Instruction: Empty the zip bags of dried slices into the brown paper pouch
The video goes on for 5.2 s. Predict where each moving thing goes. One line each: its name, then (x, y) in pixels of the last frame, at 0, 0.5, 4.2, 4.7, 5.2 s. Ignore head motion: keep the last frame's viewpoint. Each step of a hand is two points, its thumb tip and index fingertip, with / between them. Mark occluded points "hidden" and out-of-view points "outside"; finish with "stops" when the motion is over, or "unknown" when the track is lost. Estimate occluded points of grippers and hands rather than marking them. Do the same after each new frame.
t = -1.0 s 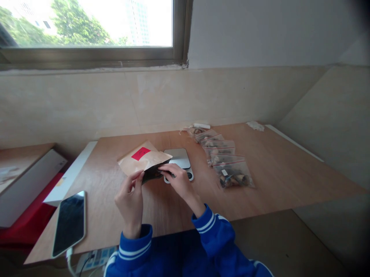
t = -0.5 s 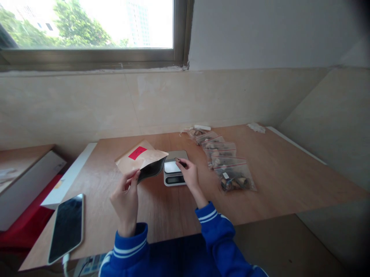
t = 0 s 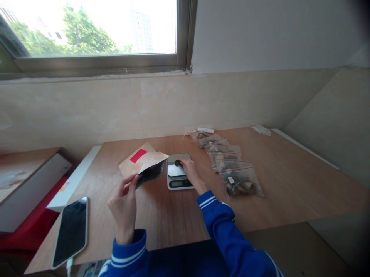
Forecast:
left hand: (137, 177)/(135, 176) (137, 178)/(134, 177) (133, 183)/(130, 180) (128, 174)/(124, 171) (107, 160)/(111, 155)
right hand: (181, 162)/(175, 158) (182, 157)/(179, 153) (142, 182)/(131, 183) (152, 180)/(140, 177) (184, 164)/(180, 162)

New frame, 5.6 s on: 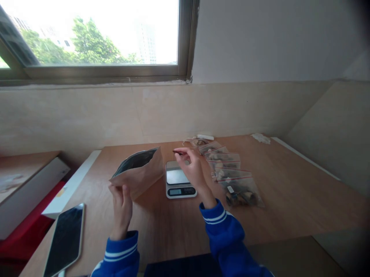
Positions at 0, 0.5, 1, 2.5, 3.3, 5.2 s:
brown paper pouch with red label: (140, 172) (141, 168) (149, 167) (148, 166) (149, 162) (163, 167)
digital kitchen scale: (180, 179) (180, 179) (183, 178) (190, 174) (188, 176) (202, 183)
left hand: (124, 184)/(122, 181) (130, 183)/(125, 184) (139, 180)/(135, 180) (145, 185)/(134, 178) (146, 180)/(134, 172) (152, 207)/(139, 178)
right hand: (176, 156)/(174, 153) (174, 168)/(169, 166) (177, 186)/(183, 173) (180, 174)/(196, 158) (190, 174)/(198, 168) (247, 161)/(235, 143)

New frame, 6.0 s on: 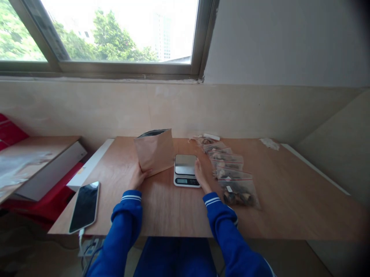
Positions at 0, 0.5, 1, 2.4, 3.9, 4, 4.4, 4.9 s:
clear zip bag: (228, 168) (228, 168) (227, 167) (163, 172) (167, 180) stops
left hand: (152, 168)/(145, 157) (152, 169)/(144, 159) (149, 175)/(134, 162) (164, 177)/(168, 180) (158, 176)/(164, 172) (158, 176)/(165, 172) (158, 175)/(164, 170) (161, 175)/(167, 171)
right hand: (197, 160)/(197, 158) (196, 156)/(194, 154) (220, 173)/(213, 167) (167, 176)/(164, 178) (175, 168)/(175, 166) (174, 170)/(173, 166) (165, 188)/(155, 177) (167, 188)/(160, 184)

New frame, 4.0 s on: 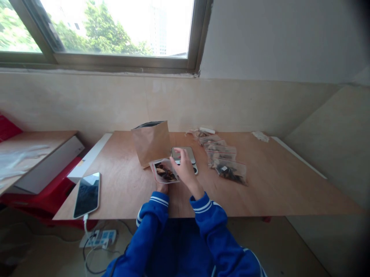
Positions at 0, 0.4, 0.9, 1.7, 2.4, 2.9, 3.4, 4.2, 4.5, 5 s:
handful of dried slices: hidden hidden hidden (174, 157) (155, 129) (154, 123) hidden hidden hidden hidden
right hand: (173, 158)/(171, 154) (164, 176)/(155, 166) (166, 176)/(160, 173) (170, 159)/(168, 155) (156, 130)/(149, 127) (151, 126)/(152, 124) (144, 132)/(154, 137) (159, 171)/(155, 168) (163, 182)/(158, 170) (163, 177)/(158, 172)

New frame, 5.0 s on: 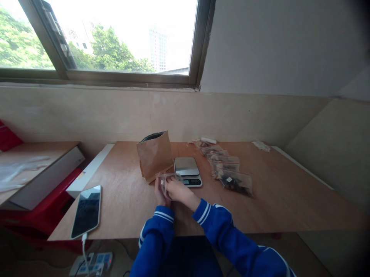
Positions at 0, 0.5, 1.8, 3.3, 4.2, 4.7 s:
handful of dried slices: hidden (170, 171) (156, 131) hidden hidden hidden
left hand: (158, 178)/(162, 173) (158, 178)/(164, 171) (159, 178)/(164, 173) (153, 181)/(159, 180) (154, 179)/(160, 180) (154, 180)/(160, 176)
right hand: (167, 189)/(161, 184) (166, 177)/(163, 173) (157, 131)/(154, 129) (166, 176)/(163, 178) (154, 139)/(150, 140) (161, 180)/(158, 185)

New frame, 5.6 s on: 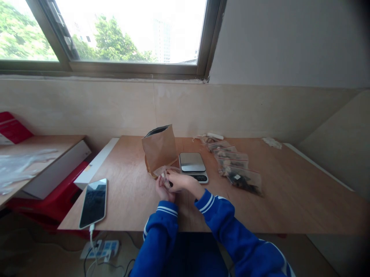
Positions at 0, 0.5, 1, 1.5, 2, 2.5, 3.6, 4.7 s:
clear zip bag: (166, 178) (170, 181) (166, 178) (171, 178) (173, 178) (172, 178) (180, 169) (182, 175)
handful of dried slices: (170, 184) (170, 184) (173, 167) (176, 149) (160, 129) hidden hidden hidden

